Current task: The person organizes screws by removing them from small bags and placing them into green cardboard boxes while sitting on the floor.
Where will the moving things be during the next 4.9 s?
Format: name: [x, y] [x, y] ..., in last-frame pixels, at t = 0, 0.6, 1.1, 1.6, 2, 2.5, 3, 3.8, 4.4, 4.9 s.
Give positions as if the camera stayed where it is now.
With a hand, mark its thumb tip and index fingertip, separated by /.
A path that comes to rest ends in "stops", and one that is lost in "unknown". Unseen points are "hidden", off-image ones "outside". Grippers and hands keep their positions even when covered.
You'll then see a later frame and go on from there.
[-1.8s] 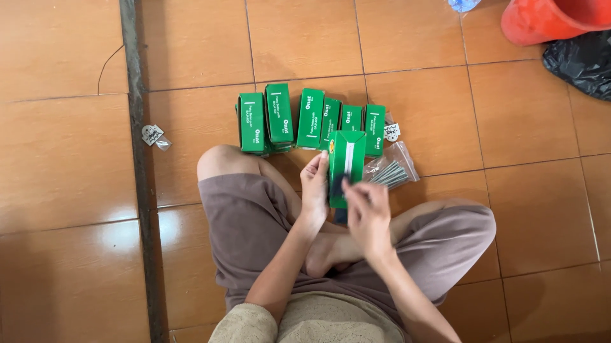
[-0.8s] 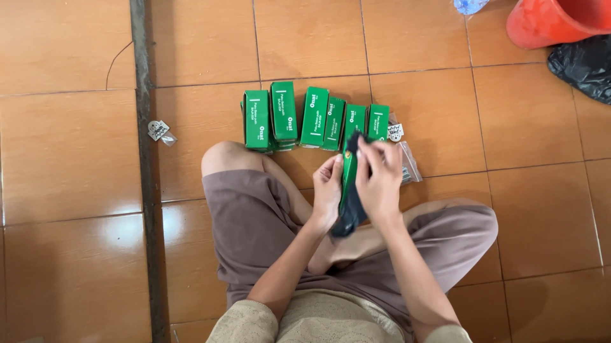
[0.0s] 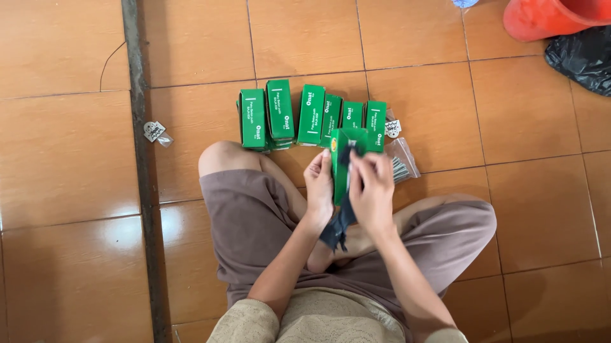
dark blue cloth: [342, 212] [353, 228] [351, 203] [357, 175] [351, 198] [349, 203] [340, 184] [355, 171] [343, 186] [344, 194]
left hand: [327, 152]/[336, 150] [337, 155]/[346, 153] [341, 156]/[349, 154] [333, 152]/[340, 150] [330, 152]/[338, 151] [342, 157]/[349, 159] [331, 151]/[339, 148] [332, 152]/[339, 150] [335, 151]/[343, 150] [320, 149]/[326, 147]
right hand: [352, 162]/[349, 154] [354, 154]/[350, 146] [362, 147]/[359, 138] [363, 175]/[360, 169] [356, 180]/[353, 174] [356, 155]/[353, 146] [347, 187]/[342, 180] [361, 170]/[358, 163] [350, 190]/[345, 182] [350, 198]/[346, 191]

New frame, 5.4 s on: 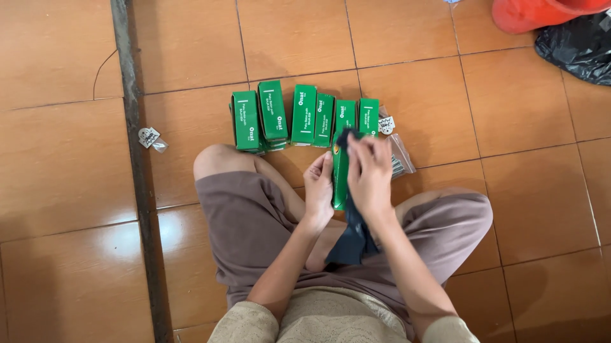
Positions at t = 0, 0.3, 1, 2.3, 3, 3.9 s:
green cardboard box: [343, 173] [349, 162] [342, 163] [350, 162] [348, 171] [347, 165]
dark blue cloth: [352, 227] [337, 191] [337, 181] [339, 177] [353, 161] [361, 188]
left hand: [329, 155]/[336, 152] [327, 152]/[334, 149] [320, 152]/[327, 148] [328, 155]/[336, 151] [328, 156]/[336, 153] [339, 170]/[354, 180]
right hand: [351, 146]/[346, 137] [345, 192]/[340, 186] [343, 183]/[338, 176] [345, 174]/[341, 168] [361, 160]/[357, 153] [363, 181]/[360, 171]

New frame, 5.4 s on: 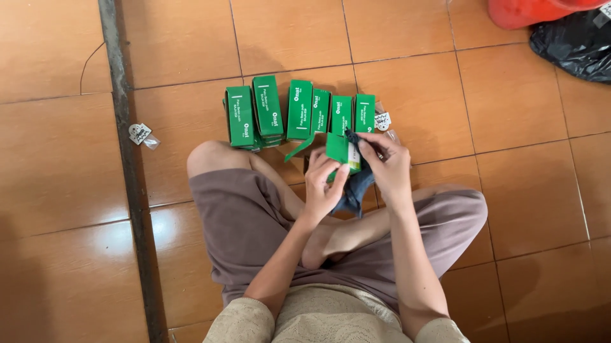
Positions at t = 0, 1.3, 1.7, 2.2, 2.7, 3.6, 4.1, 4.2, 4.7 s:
green cardboard box: [339, 154] [334, 155] [338, 158] [338, 155] [340, 153] [337, 160] [339, 165] [339, 164] [336, 172]
dark blue cloth: [356, 185] [350, 163] [347, 174] [344, 175] [341, 172] [337, 155] [341, 155] [339, 165] [338, 161]
left hand: [350, 164]/[347, 174] [344, 157]/[348, 159] [341, 163]/[344, 171] [334, 157]/[341, 165] [332, 154]/[342, 162] [331, 156]/[342, 148] [333, 159]/[343, 155] [329, 153]/[342, 145] [329, 157]/[340, 142]
right hand: [360, 144]/[357, 135] [353, 146]/[348, 138] [351, 156]/[344, 148] [350, 162]/[344, 154] [346, 172]/[340, 164] [341, 160]/[333, 152] [343, 159]/[337, 151] [343, 167]/[337, 160] [339, 165]/[334, 157]

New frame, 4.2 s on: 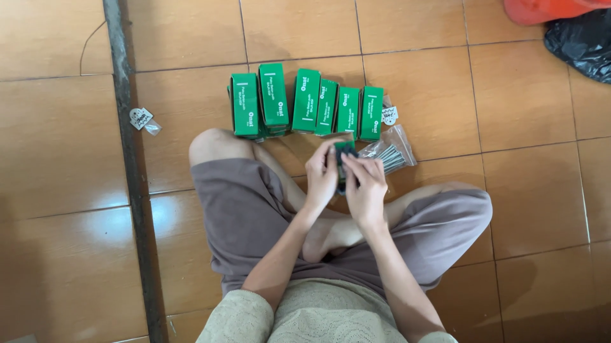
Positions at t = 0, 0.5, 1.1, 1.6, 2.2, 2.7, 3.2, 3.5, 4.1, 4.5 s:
green cardboard box: [344, 160] [340, 169] [339, 165] [339, 155] [345, 158] [342, 161] [346, 164] [339, 160] [324, 149] [323, 153]
dark blue cloth: [344, 162] [344, 157] [344, 171] [338, 168] [342, 168] [345, 155] [349, 163] [346, 173] [345, 179] [345, 181]
left hand: [334, 149]/[347, 142] [334, 153]/[345, 139] [339, 162]/[339, 155] [324, 148]/[331, 162] [318, 151]/[342, 160] [326, 146]/[342, 167] [337, 146]/[349, 170] [319, 149]/[336, 166] [337, 152]/[350, 154] [336, 164]/[334, 165]
right hand: [347, 164]/[342, 156] [344, 162]/[339, 153] [347, 159]/[346, 150] [337, 175]/[333, 167] [356, 163]/[343, 155] [356, 152]/[342, 143] [359, 163]/[346, 152] [344, 184]/[333, 174] [347, 174]/[339, 167] [354, 167]/[355, 160]

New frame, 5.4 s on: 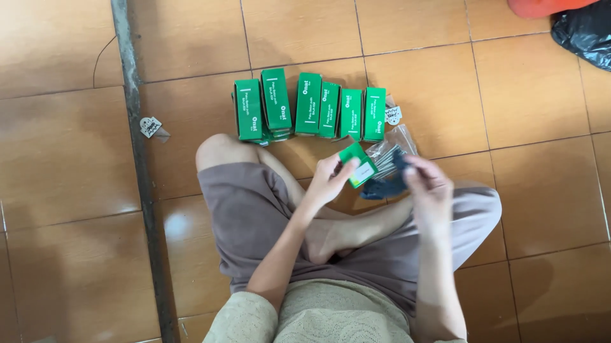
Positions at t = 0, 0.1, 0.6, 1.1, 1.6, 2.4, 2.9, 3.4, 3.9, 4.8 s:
green cardboard box: [356, 164] [353, 165] [346, 163] [347, 163] [345, 164] [350, 177] [351, 179] [350, 178] [349, 176] [343, 183]
dark blue cloth: [390, 178] [370, 174] [346, 194] [344, 198] [340, 189] [350, 161] [352, 163] [351, 162] [354, 159] [341, 173]
left hand: [357, 164]/[357, 169] [348, 153]/[355, 166] [326, 149]/[345, 165] [330, 150]/[340, 167] [322, 148]/[341, 160] [325, 149]/[353, 164] [334, 147]/[356, 165] [334, 146]/[356, 162] [332, 145]/[354, 158] [325, 148]/[349, 162]
right hand: [407, 171]/[406, 159] [373, 175]/[366, 164] [347, 174]/[339, 169] [346, 177]/[339, 173] [343, 181]/[335, 180] [358, 162]/[351, 158] [363, 166]/[355, 166] [359, 164]/[353, 162] [361, 162]/[355, 162] [351, 177]/[342, 176]

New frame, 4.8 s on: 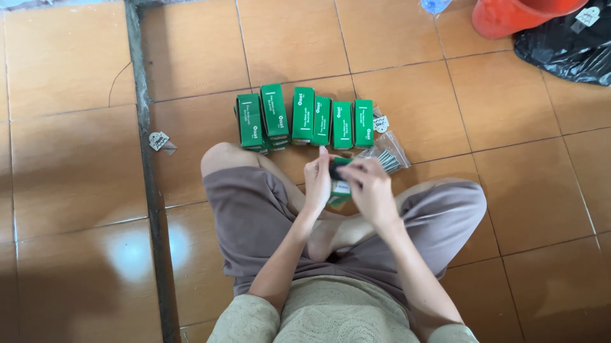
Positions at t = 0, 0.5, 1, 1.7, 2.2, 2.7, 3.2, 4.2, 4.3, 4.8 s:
green cardboard box: [340, 181] [339, 186] [344, 189] [342, 180] [343, 176] [339, 180] [337, 179] [347, 175] [347, 175] [359, 166]
dark blue cloth: [338, 169] [338, 171] [345, 170] [342, 197] [341, 193] [338, 198] [340, 196] [370, 178] [373, 176] [361, 179]
left hand: [323, 148]/[345, 163] [323, 150]/[345, 165] [326, 151]/[349, 171] [319, 153]/[345, 169] [320, 156]/[345, 171] [314, 160]/[339, 169] [315, 160]/[337, 171] [325, 173]/[325, 187] [342, 180]/[335, 185] [333, 169]/[335, 165]
right hand: [347, 172]/[339, 171] [346, 172]/[341, 170] [350, 172]/[345, 167] [337, 195]/[334, 190] [340, 191]/[337, 184] [336, 196]/[333, 190] [334, 195]/[332, 189] [375, 170]/[377, 163] [378, 168]/[381, 162] [360, 181]/[363, 173]

